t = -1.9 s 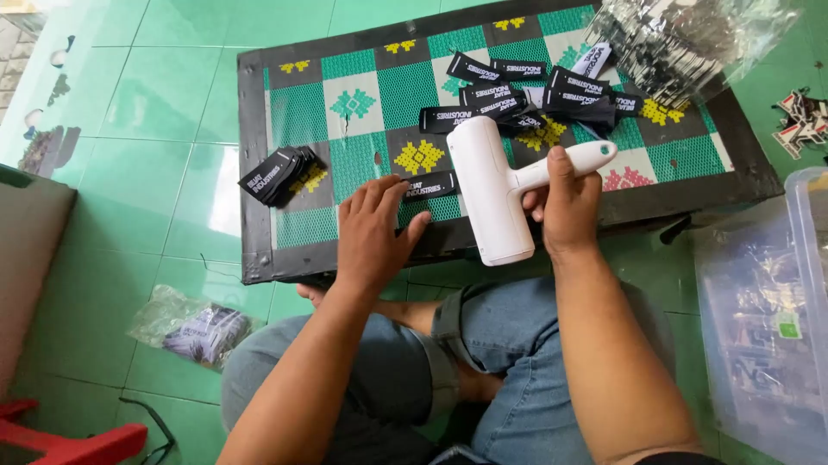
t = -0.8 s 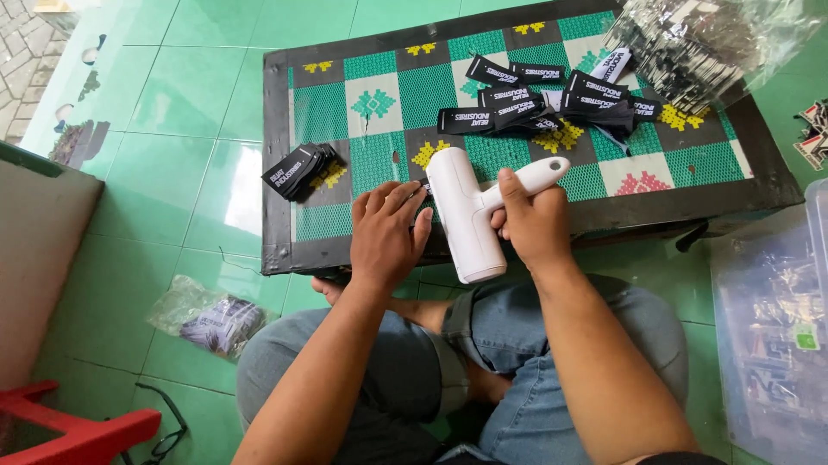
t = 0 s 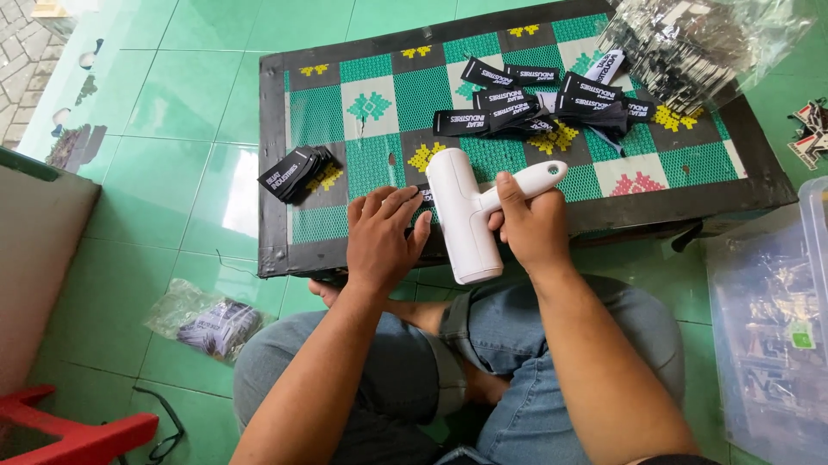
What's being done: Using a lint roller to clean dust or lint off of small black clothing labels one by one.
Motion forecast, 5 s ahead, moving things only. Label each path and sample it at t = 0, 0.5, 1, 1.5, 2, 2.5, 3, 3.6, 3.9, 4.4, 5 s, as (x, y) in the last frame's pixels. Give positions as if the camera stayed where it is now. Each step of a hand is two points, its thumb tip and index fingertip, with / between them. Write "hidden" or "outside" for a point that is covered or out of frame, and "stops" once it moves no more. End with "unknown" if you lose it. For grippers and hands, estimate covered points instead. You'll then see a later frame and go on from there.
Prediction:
white lint roller: (477, 211) (497, 206) (499, 210) (488, 219) (492, 214) (504, 198) stops
black clothing label with white back: (426, 198) (432, 194) (433, 195) (428, 195) (427, 194) (398, 181) (413, 198) (414, 186) (413, 181) (436, 180) (444, 188)
left hand: (427, 214)/(419, 200) (428, 213)/(420, 201) (426, 213)/(420, 201) (425, 212)/(419, 200) (419, 212)/(416, 201) (421, 209)/(407, 192) (423, 211)/(410, 197) (410, 207)/(398, 180) (420, 211)/(416, 196) (442, 219)/(438, 195) (448, 224)/(434, 188)
right hand: (504, 171)/(491, 219) (530, 165)/(513, 215) (531, 171)/(517, 217) (514, 182)/(503, 228) (522, 180)/(511, 224) (549, 166)/(529, 199) (548, 166)/(526, 199) (549, 163)/(526, 194) (548, 163)/(527, 194) (550, 161)/(528, 189) (556, 160)/(533, 191)

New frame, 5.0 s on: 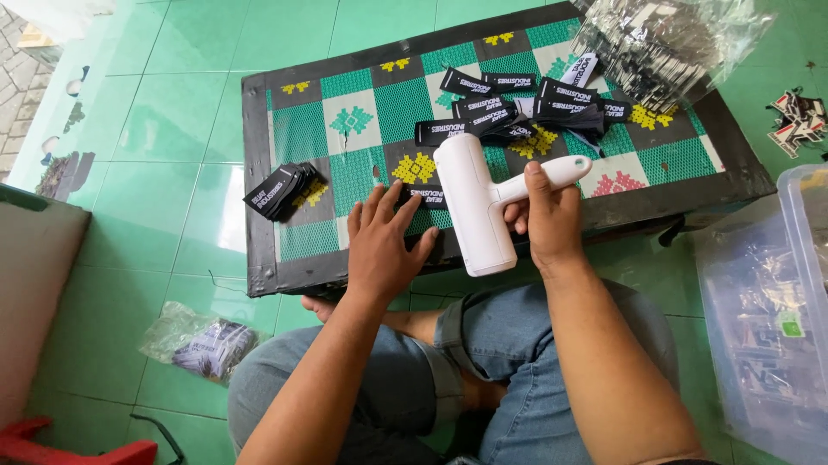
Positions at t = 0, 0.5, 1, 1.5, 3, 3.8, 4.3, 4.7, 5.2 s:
white lint roller: (489, 199) (467, 219) (479, 209) (473, 212) (504, 197) (504, 194) (480, 216) (486, 215) (470, 221)
black clothing label with white back: (428, 198) (404, 203) (410, 201) (413, 198) (428, 216) (431, 233) (419, 202) (421, 203) (414, 205)
left hand: (434, 233)/(419, 199) (433, 241)/(408, 201) (412, 233)/(409, 205) (427, 230)/(408, 199) (433, 264)/(417, 227) (409, 236)/(408, 209) (425, 235)/(412, 202) (411, 230)/(413, 211) (410, 231)/(413, 212)
right hand: (534, 165)/(515, 196) (498, 177)/(485, 214) (512, 167)/(498, 204) (504, 171)/(491, 211) (546, 159)/(528, 193) (547, 158)/(533, 186) (513, 173)/(500, 208) (512, 174)/(504, 215) (496, 183)/(487, 221)

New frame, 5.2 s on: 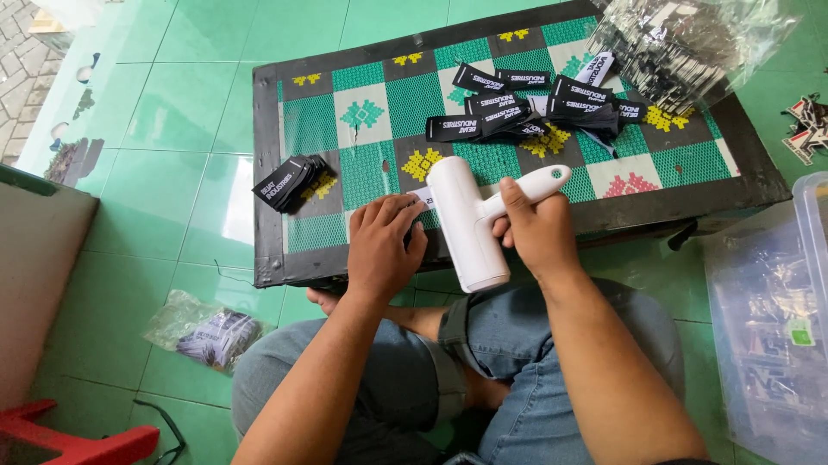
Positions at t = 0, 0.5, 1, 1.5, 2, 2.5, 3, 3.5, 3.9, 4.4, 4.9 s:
white lint roller: (480, 217) (474, 216) (474, 216) (508, 186) (506, 186) (503, 199) (473, 214) (465, 214) (486, 207) (509, 195) (525, 177)
black clothing label with white back: (423, 199) (420, 198) (418, 196) (422, 193) (398, 196) (427, 196) (417, 197) (413, 196) (425, 197) (430, 198) (445, 240)
left hand: (419, 225)/(422, 206) (419, 225)/(422, 207) (418, 224)/(422, 206) (418, 225)/(414, 204) (404, 223)/(410, 206) (413, 229)/(423, 206) (410, 225)/(418, 207) (411, 226)/(419, 208) (412, 226)/(417, 208) (416, 224)/(417, 213) (436, 259)/(438, 256)
right hand: (508, 179)/(497, 218) (499, 179)/(493, 218) (497, 178)/(489, 217) (557, 155)/(535, 184) (554, 156)/(533, 183) (551, 158)/(531, 190) (499, 176)/(488, 220) (496, 176)/(483, 214) (516, 168)/(501, 209) (549, 161)/(532, 190) (582, 146)/(560, 170)

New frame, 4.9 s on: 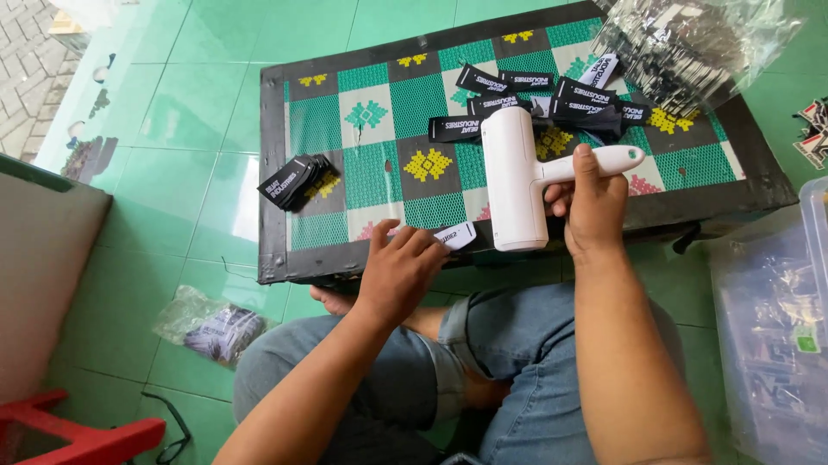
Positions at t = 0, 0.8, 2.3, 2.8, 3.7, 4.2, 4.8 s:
white lint roller: (528, 176) (528, 177) (541, 170) (495, 202) (495, 209) (482, 215) (474, 218)
black clothing label with white back: (448, 238) (284, 174) stops
black clothing label: (455, 128) (455, 128) (455, 197) (432, 194) (434, 197) (426, 199) (421, 201)
left hand: (438, 256)/(440, 253) (271, 179)/(260, 169) (445, 234)/(445, 217) (420, 220)/(420, 192) (419, 221)/(422, 204) stops
right hand: (584, 145)/(563, 169) (581, 145)/(559, 172) (612, 150)/(578, 173) (546, 165)/(524, 195) (524, 167)/(510, 218) (509, 175)/(497, 221) (504, 177)/(493, 219)

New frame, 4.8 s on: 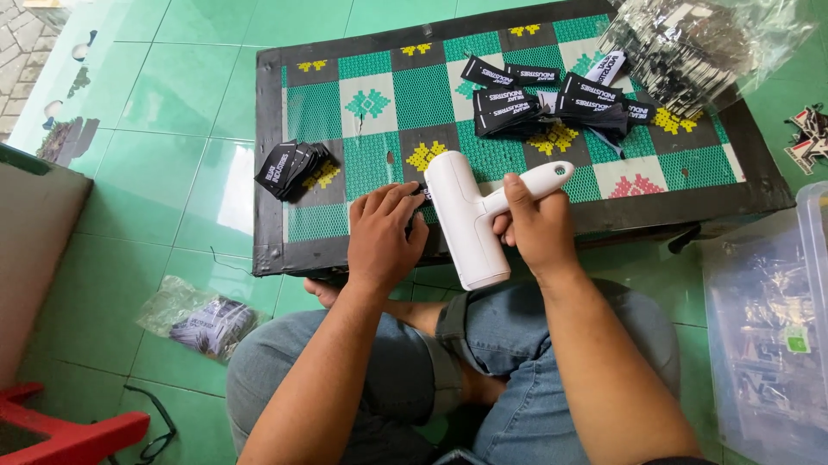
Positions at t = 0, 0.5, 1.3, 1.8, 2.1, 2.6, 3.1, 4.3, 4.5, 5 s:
white lint roller: (479, 214) (488, 211) (487, 214) (487, 212) (514, 190) (516, 187) (514, 187) (479, 210) stops
black clothing label: (423, 195) (428, 192) (427, 194) (428, 194) (441, 189) (433, 193) (393, 181) (422, 186) stops
right hand: (510, 174)/(498, 216) (528, 169)/(510, 209) (518, 172)/(506, 216) (518, 170)/(504, 212) (564, 156)/(541, 187) (573, 154)/(549, 182) (569, 155)/(544, 181) (516, 171)/(496, 211) (509, 172)/(494, 221) (518, 173)/(500, 212)

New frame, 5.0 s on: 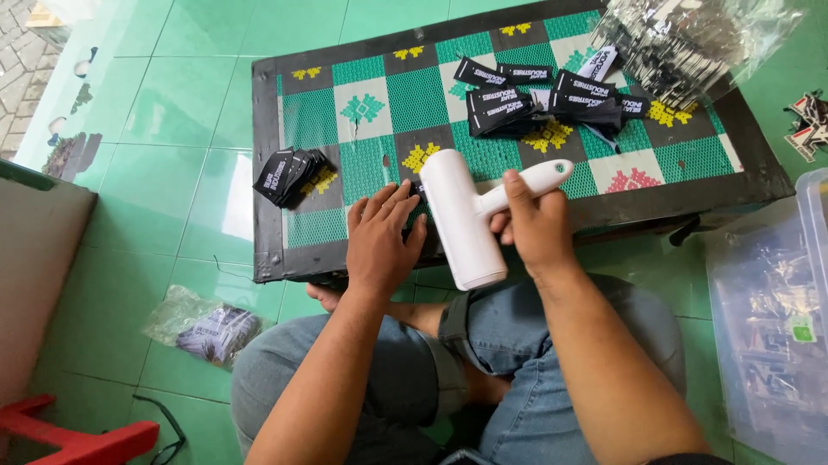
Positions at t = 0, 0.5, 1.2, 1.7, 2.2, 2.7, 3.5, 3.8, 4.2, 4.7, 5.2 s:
white lint roller: (476, 212) (492, 205) (492, 202) (474, 198) (466, 204) (467, 207) (476, 203) (472, 202) (494, 195) (501, 195) (490, 197)
right hand: (510, 170)/(495, 210) (528, 166)/(510, 206) (521, 161)/(505, 211) (498, 162)/(487, 209) (487, 166)/(478, 209) (493, 167)/(482, 211) (497, 165)/(487, 210) (502, 163)/(487, 208) (526, 156)/(508, 202) (530, 156)/(515, 198) (516, 158)/(503, 203)

